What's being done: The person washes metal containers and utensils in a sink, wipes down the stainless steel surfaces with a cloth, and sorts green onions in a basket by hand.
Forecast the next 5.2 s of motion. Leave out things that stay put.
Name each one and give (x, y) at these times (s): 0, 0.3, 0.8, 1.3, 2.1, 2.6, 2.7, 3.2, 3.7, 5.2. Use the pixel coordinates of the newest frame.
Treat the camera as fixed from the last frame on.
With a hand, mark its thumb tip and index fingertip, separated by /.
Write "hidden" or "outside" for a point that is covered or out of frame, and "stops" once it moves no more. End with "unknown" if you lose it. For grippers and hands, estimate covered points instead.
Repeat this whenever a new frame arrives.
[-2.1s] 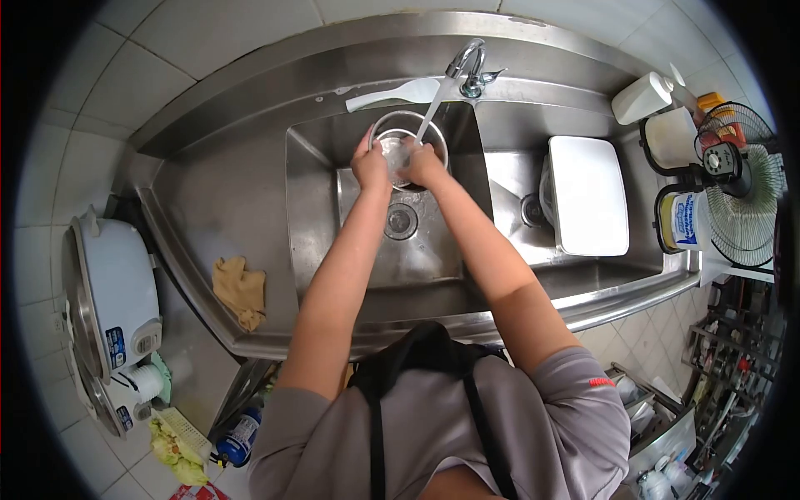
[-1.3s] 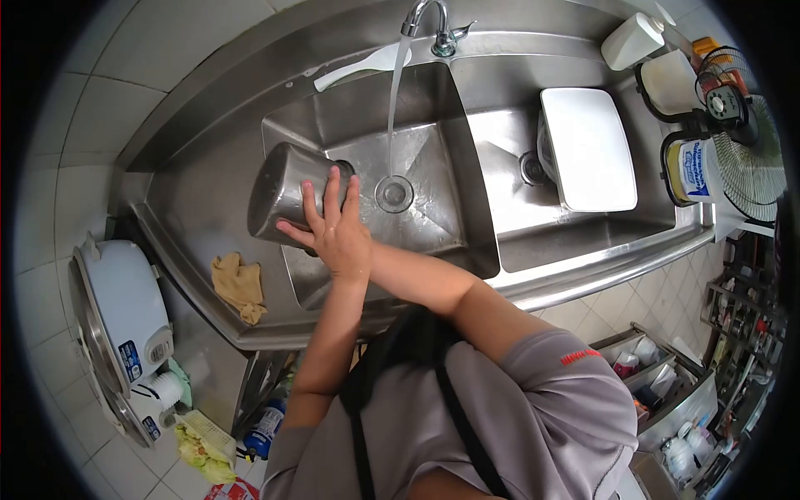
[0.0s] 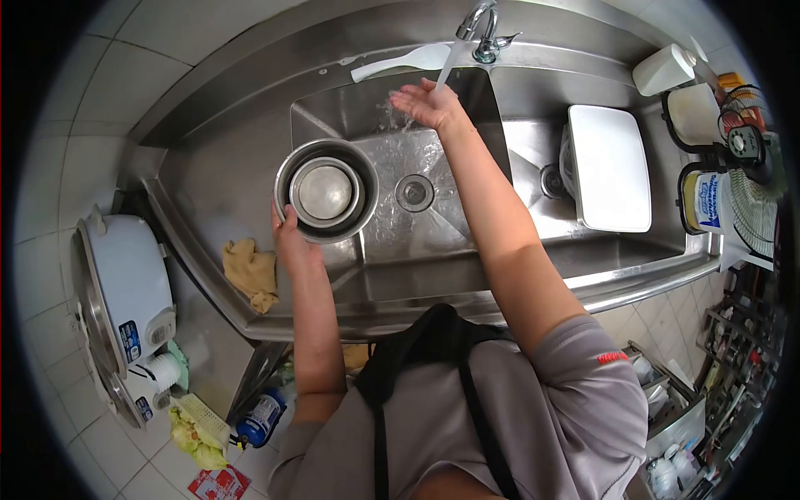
large steel pot: (326, 190) (324, 189) (323, 189) (334, 196) (381, 156) (421, 125) (422, 128) (420, 136) (413, 146) (416, 151)
small steel bowl: (325, 192) (323, 190) (319, 193) (330, 199) (377, 162) (414, 133) (416, 135) (415, 142) (408, 152) (413, 156)
white plastic rice paddle: (406, 60) (405, 60) (417, 86) (433, 99) (421, 147) (468, 133) (470, 134) (469, 139) (459, 145) (460, 157)
left hand: (290, 206)/(278, 193) (287, 204)/(276, 191) (287, 204)/(279, 189) (293, 208)/(284, 192) (344, 154)/(340, 136) (383, 118)/(378, 102) (385, 120)/(380, 104) (381, 128)/(376, 114) (375, 140)/(370, 124) (383, 147)/(378, 133)
right hand: (418, 83)/(404, 85) (371, 90)/(368, 76) (421, 89)/(422, 80) (438, 57)/(434, 56) (428, 132)/(417, 124) (532, 60)/(522, 42) (530, 49)/(521, 37) (525, 61)/(523, 56) (524, 65)/(523, 55) (446, 138)/(457, 128)

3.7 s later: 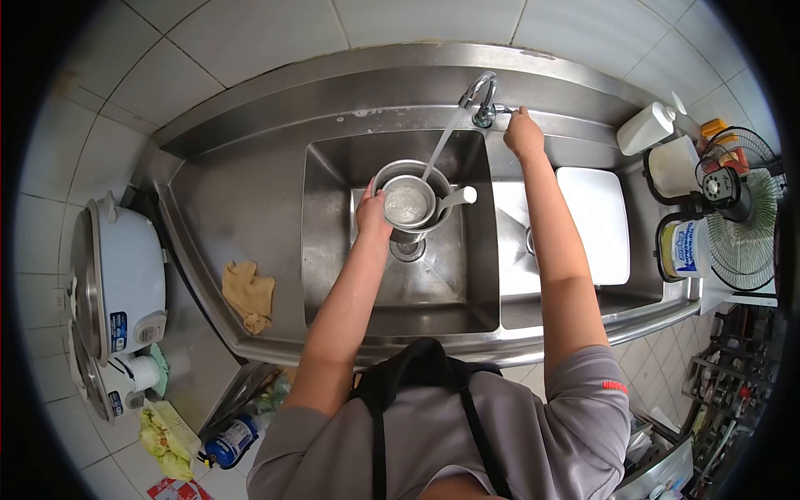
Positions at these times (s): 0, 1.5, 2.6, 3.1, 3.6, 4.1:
white plastic rice paddle: (452, 200) (452, 212) (419, 231) stops
left hand: (380, 188)/(376, 174) (386, 196)/(383, 183) (414, 226)/(426, 230) (405, 225)/(418, 229) stops
right hand: (515, 130)/(516, 121) (441, 194)/(452, 185) (442, 199)/(447, 196) (505, 144)/(513, 131) (508, 137)/(520, 110) (508, 139)/(520, 110)

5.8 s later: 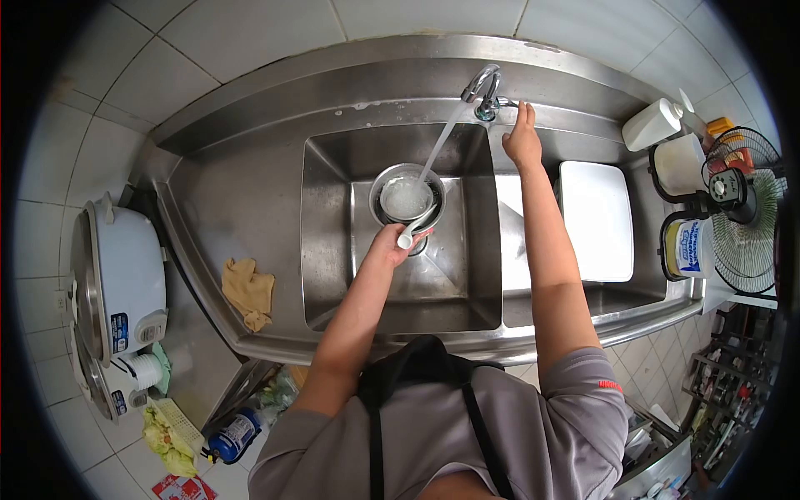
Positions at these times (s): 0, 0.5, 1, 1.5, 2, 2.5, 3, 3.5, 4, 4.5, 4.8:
large steel pot: (408, 197) (406, 189) (405, 167) (408, 168) (410, 164) (382, 194) (244, 316) (204, 437) (174, 496) (154, 489) (141, 461)
small steel bowl: (406, 199) (406, 191) (404, 168) (407, 170) (409, 163) (380, 192) (243, 317) (202, 435) (173, 495) (152, 488) (139, 460)
white plastic rice paddle: (414, 229) (413, 221) (414, 200) (417, 198) (418, 194) (387, 236) (260, 359) (219, 462) outside (157, 498) (143, 471)
chrome faucet with lever: (486, 90) (486, 90) (486, 90) (486, 90) (486, 90) (470, 95) stops
left hand: (407, 224)/(420, 221) (405, 218)/(419, 216) (402, 198)/(414, 197) (409, 195)/(422, 195) (409, 192)/(420, 195) (375, 232)/(397, 223) (271, 360)/(277, 348) (216, 460)/(221, 449) outside/(181, 498) (154, 498)/(156, 489) (143, 472)/(141, 463)

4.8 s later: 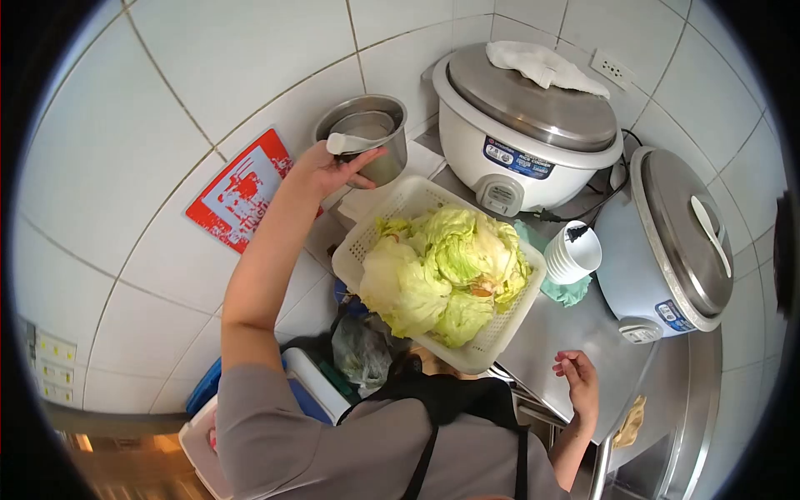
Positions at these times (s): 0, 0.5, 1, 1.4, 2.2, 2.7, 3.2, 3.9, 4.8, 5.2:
large steel pot: (364, 137) (401, 131) (412, 151) (413, 156) (413, 156) (413, 156) (413, 156) hidden hidden hidden
small steel bowl: (362, 130) (401, 125) (412, 150) (410, 150) hidden hidden hidden hidden hidden hidden
white plastic rice paddle: (350, 144) (393, 137) (399, 162) (400, 163) (400, 163) (400, 163) (400, 163) hidden hidden hidden
tan cleaning cloth: (630, 422) (630, 422) (630, 422) (630, 422) (680, 400) (618, 448) (649, 392) (676, 421) outside outside
left hand: (349, 144)/(367, 144) (392, 138)/(404, 143) (412, 171)/(412, 167) (369, 159)/(368, 155) (636, 404)/(640, 401) (647, 416)/(650, 416) (633, 400)/(638, 396) (641, 396)/(647, 388) (647, 472)/(650, 470) outside
right hand: (566, 361)/(561, 358) (558, 383)/(554, 379) (564, 398)/(567, 392) (616, 429)/(621, 425) (677, 396)/(684, 391) (611, 466)/(618, 452) (643, 401)/(648, 386) (682, 409)/(687, 414) outside outside

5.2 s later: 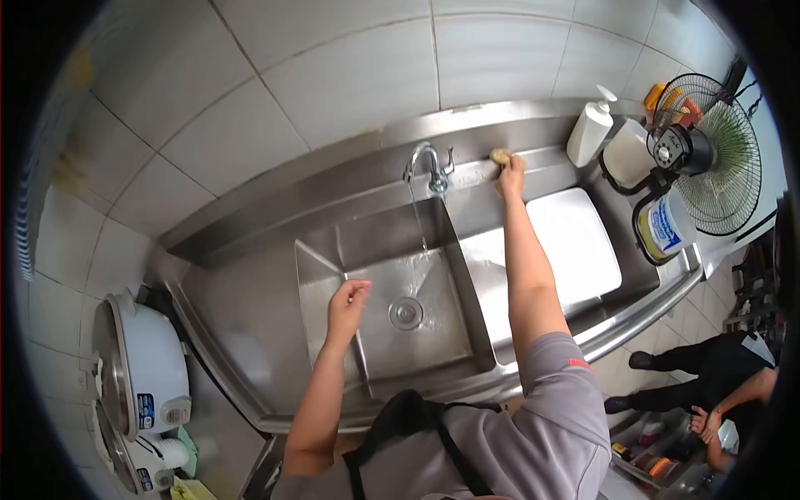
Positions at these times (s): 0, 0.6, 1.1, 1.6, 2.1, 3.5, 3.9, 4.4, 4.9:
tan cleaning cloth: (502, 162) (457, 188) (424, 228) (396, 234) (416, 234) (415, 263) (417, 239) (414, 261) (412, 280)
chrome faucet with lever: (429, 164) (429, 164) (429, 163) (426, 164) (421, 166) (433, 185) stops
left hand: (365, 290)/(370, 285) (425, 199)/(420, 201) (402, 230)/(405, 222) (395, 215)/(396, 215) (416, 212)/(412, 215) (423, 235)/(427, 240) (398, 217)/(409, 220) (429, 268)/(440, 274) (403, 258)/(406, 260)
right hand: (503, 163)/(500, 156) (454, 198)/(443, 188) (459, 167)/(455, 153) (443, 171)/(446, 170) (403, 181)/(396, 174) (411, 225)/(412, 229) (430, 224)/(428, 220) (413, 266)/(417, 271) (416, 241)/(416, 245)

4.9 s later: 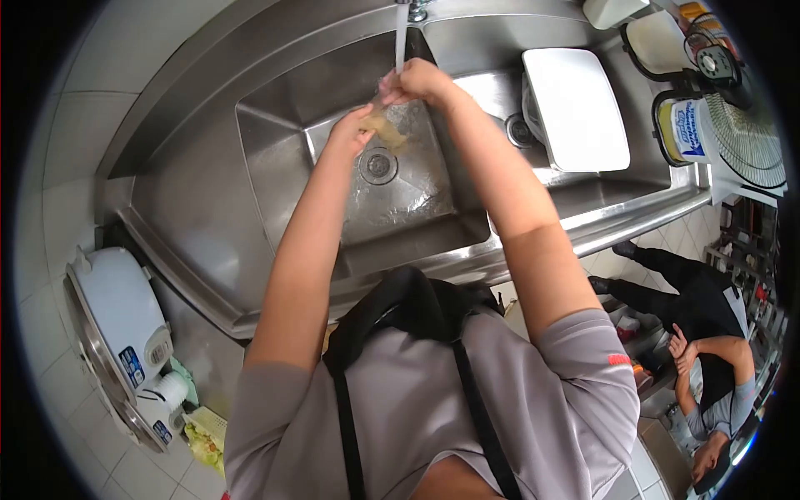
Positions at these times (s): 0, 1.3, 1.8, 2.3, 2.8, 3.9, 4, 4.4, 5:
tan cleaning cloth: (382, 127) (397, 110) (414, 97) (397, 132) (382, 150) (389, 149) (392, 149) (391, 152) (386, 155)
chrome faucet with lever: (414, 9) (414, 9) outside outside stops
round metal drain strainer: (520, 130) (520, 130) (520, 130) (520, 130) (519, 127) (518, 123) (496, 132) (489, 143) (494, 125)
left hand: (369, 101)/(374, 104) (391, 77)/(392, 72) (419, 84)/(420, 88) (388, 130)/(389, 132) (366, 151)/(371, 153) (375, 149)/(378, 148) (377, 148)/(381, 147) (376, 152)/(378, 151) (368, 154)/(371, 154)
right hand: (386, 78)/(385, 84) (383, 65)/(381, 67) outside (504, 50)/(494, 63) (507, 137)/(515, 132) (513, 118)/(516, 121) (495, 120)/(496, 124) (483, 129)/(480, 125) (502, 129)/(501, 119)

